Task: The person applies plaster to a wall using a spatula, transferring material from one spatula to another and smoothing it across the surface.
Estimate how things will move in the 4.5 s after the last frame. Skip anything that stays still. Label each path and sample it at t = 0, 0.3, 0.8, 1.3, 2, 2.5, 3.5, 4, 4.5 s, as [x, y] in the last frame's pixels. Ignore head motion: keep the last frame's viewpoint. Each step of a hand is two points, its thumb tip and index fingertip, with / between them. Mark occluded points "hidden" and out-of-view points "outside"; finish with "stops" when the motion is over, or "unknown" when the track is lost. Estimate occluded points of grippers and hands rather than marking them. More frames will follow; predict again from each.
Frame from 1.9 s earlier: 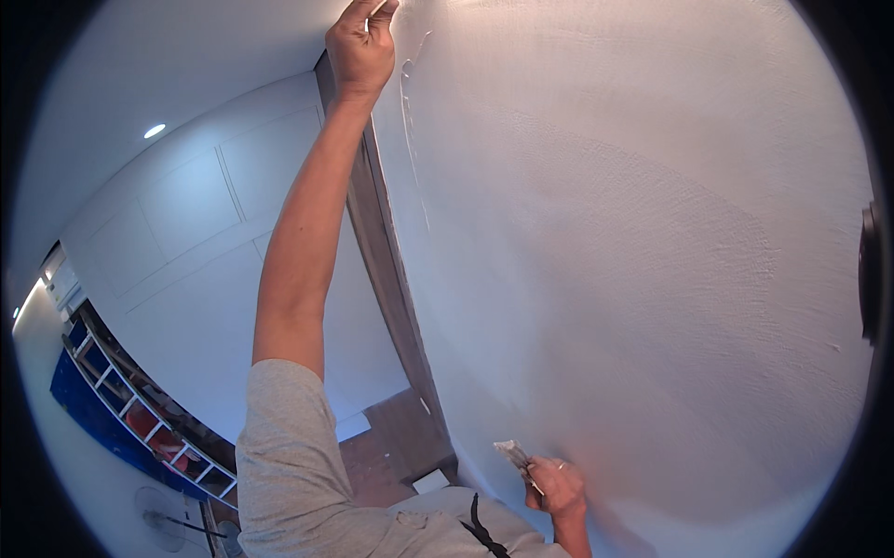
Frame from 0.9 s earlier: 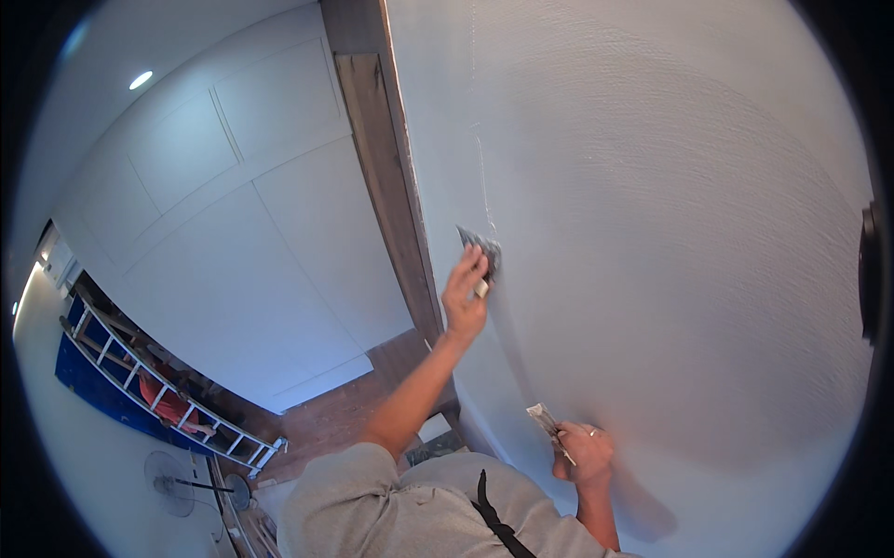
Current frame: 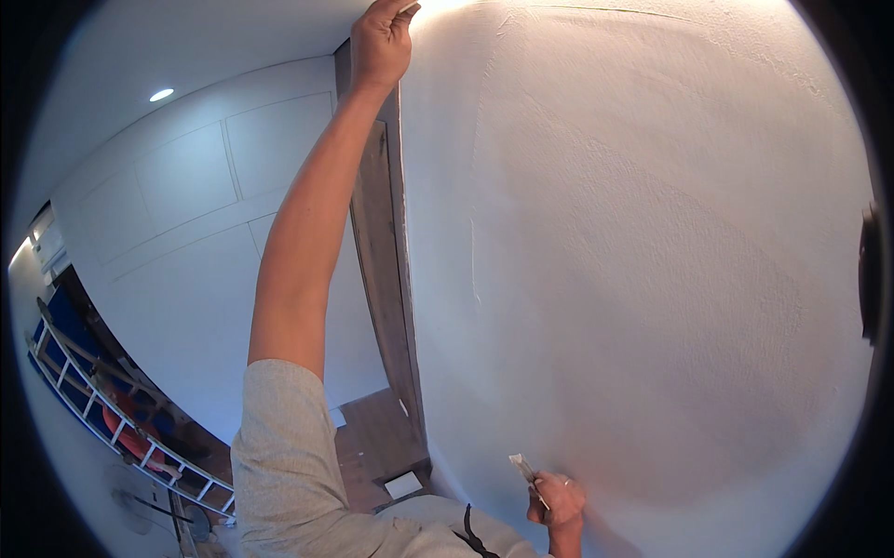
wide metal spatula with pale handle: [408, 8] [402, 73] [397, 159] [421, 304] [363, 247] [315, 107] [278, 37] [304, 40] [330, 45]
metal spatula with pale handle: [524, 472] [513, 468] [500, 458] [483, 446] [402, 374] [341, 291] [303, 300] [320, 305] [372, 354]
left hand: [415, 1]/outside outside [380, 181]/[391, 163] [420, 328]/[425, 307] [351, 230]/[358, 236] [307, 88]/[311, 93] [277, 48]/[283, 39] [288, 1]/outside [327, 50]/[331, 38]
right hand: [536, 486]/[539, 483] [522, 482]/[525, 480] [511, 473]/[512, 473] [501, 458]/[496, 454] [412, 391]/[410, 381] [349, 302]/[350, 293] [312, 315]/[310, 307] [330, 320]/[327, 311] [383, 370]/[381, 363]

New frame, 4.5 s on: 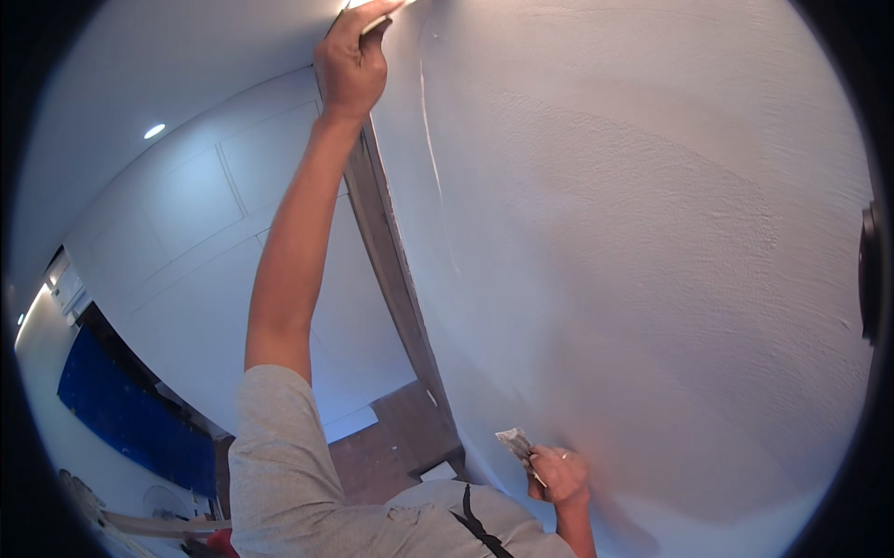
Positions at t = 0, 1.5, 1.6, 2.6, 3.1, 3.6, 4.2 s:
wide metal spatula with pale handle: [387, 13] [466, 9] [469, 6] [506, 362] [464, 100] [526, 117] [501, 370]
metal spatula with pale handle: [518, 448] [572, 482] [572, 482] [577, 490] [571, 486] [571, 494] [571, 501]
left hand: [382, 21]/[390, 2] [450, 23]/outside [455, 14]/outside [491, 382]/[506, 367] [450, 125]/[475, 92] [469, 149]/[507, 123] [481, 390]/[496, 378]
right hand: [535, 463]/[534, 458] [582, 489]/[582, 490] [581, 489]/[582, 490] [583, 496]/[583, 495] [577, 492]/[581, 492] [580, 497]/[582, 500] [578, 505]/[582, 503]

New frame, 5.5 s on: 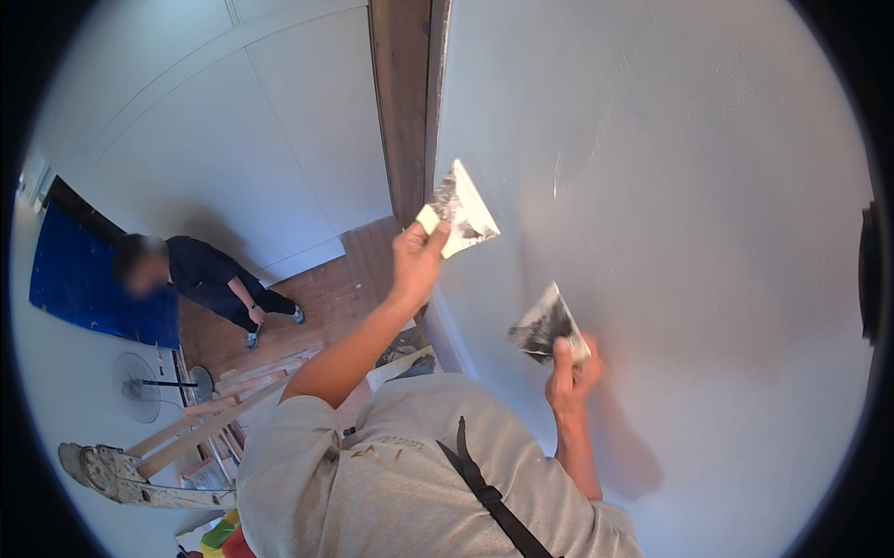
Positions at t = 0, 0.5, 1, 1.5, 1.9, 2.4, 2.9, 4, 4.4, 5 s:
wide metal spatula with pale handle: [458, 213] [444, 282] [457, 293] [408, 275] [456, 292] [449, 275] [443, 259] [445, 215] hidden hidden
metal spatula with pale handle: [548, 329] [489, 285] [495, 283] [508, 279] [495, 276] [496, 279] [479, 283] [552, 368] [557, 418] [562, 399]
left hand: [448, 225]/[456, 217] [438, 291]/[438, 277] [439, 306]/[453, 289] [401, 280]/[410, 268] [449, 294]/[473, 295] [453, 295]/[463, 290] [427, 271]/[435, 259] [425, 209]/[431, 180] unknown
right hand: [557, 341]/[560, 335] [509, 283]/[499, 273] [511, 279]/[499, 273] [525, 273]/[508, 263] [515, 271]/[498, 266] [521, 270]/[503, 262] [504, 301]/[488, 282] [564, 374]/[573, 366] [565, 425]/[564, 429] [567, 407]/[574, 407]

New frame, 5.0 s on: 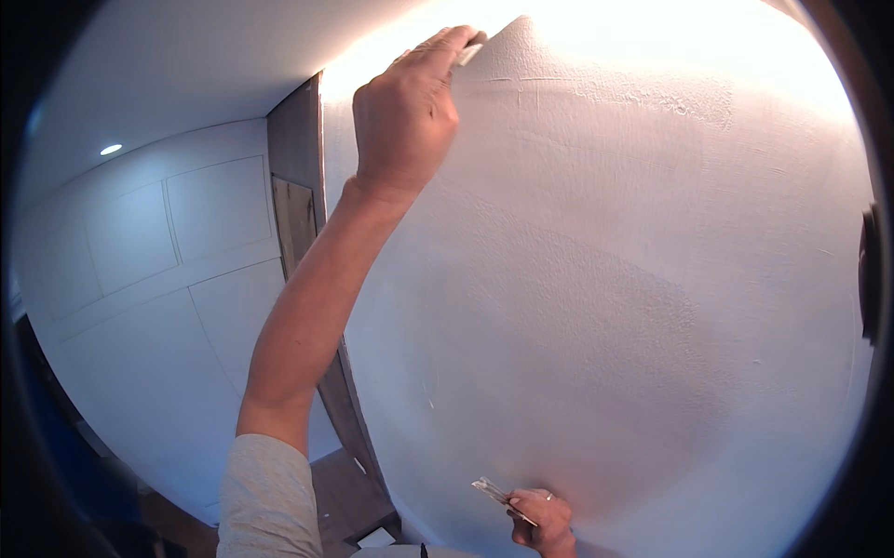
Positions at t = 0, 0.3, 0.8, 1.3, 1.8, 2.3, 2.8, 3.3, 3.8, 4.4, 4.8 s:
wide metal spatula with pale handle: [478, 42] [512, 119] [436, 37] [465, 138] [452, 385] [386, 172] [396, 121] [430, 402] [383, 359] [436, 368] [444, 444]
left hand: [452, 64]/[473, 31] [457, 142]/[493, 107] [433, 33]/[446, 7] [411, 179]/[460, 141] [427, 407]/[450, 380] [338, 214]/[365, 176] [373, 140]/[399, 111] [418, 424]/[430, 405] [366, 387]/[374, 365] [408, 399]/[428, 376] [418, 457]/[430, 445]
right hand: [513, 503]/[512, 496] [509, 505]/[510, 497] [513, 504]/[514, 502] [514, 515]/[510, 508] [500, 531]/[508, 509] [507, 509]/[508, 508] [503, 515]/[508, 505] [513, 511]/[512, 506] stops

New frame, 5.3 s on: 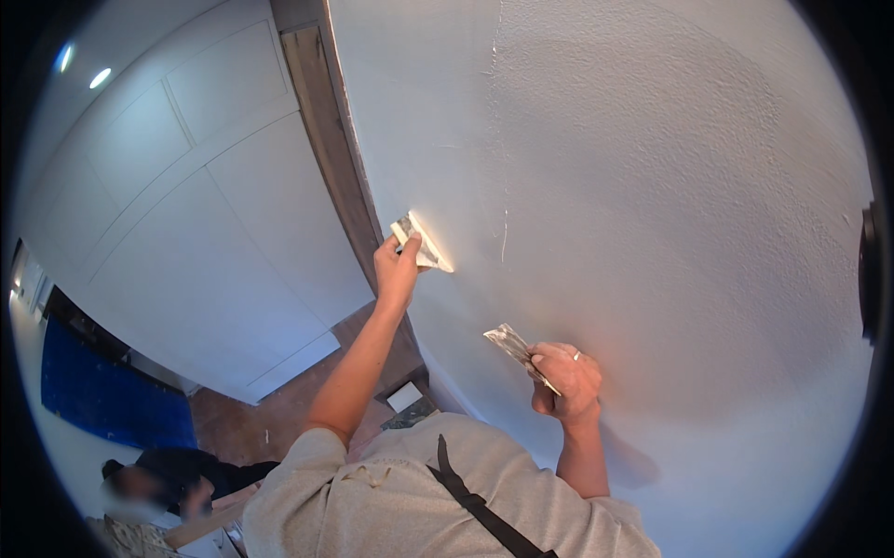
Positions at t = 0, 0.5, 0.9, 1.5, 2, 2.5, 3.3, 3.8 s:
wide metal spatula with pale handle: [422, 244] [488, 225] [385, 160] [467, 264] [471, 334] [571, 423] [583, 417] [596, 449]
metal spatula with pale handle: [515, 350] [526, 366] [524, 360] [523, 360] [541, 399] [604, 449] [566, 458] [561, 482]
left hand: [414, 233]/[418, 230] [493, 248]/[496, 219] [391, 183]/[388, 162] [455, 278]/[470, 271] [459, 341]/[467, 323] [542, 403]/[555, 400] [574, 401]/[582, 410] [600, 440]/[600, 452]
right hand: [540, 365]/[540, 356] [531, 379]/[547, 368] [539, 364]/[546, 366] [533, 367]/[542, 366] [552, 409]/[561, 405] [592, 447]/[599, 432] [571, 475]/[584, 463] [566, 493]/[581, 481]

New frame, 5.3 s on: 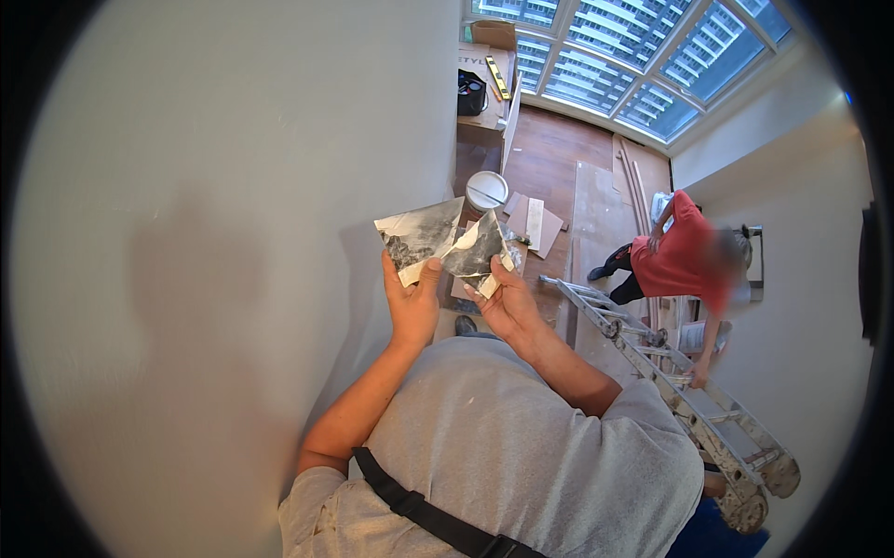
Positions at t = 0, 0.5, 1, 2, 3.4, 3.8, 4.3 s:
wide metal spatula with pale handle: [419, 239] [445, 235] [462, 260] [477, 277] [436, 258] [421, 317] [412, 372]
metal spatula with pale handle: [479, 252] [489, 241] [512, 220] [557, 221] [518, 227] [540, 267] [518, 311]
left hand: [434, 255]/[409, 237] [456, 254]/[436, 242] [455, 276]/[448, 262] [459, 261]/[476, 246] [421, 257]/[418, 251] [409, 320]/[405, 315] [402, 375]/[400, 370]
right hand: [495, 256]/[483, 246] [503, 245]/[491, 235] [531, 223]/[521, 210] [565, 214]/[551, 200] [533, 236]/[531, 228] [548, 269]/[551, 268] [523, 310]/[523, 310]

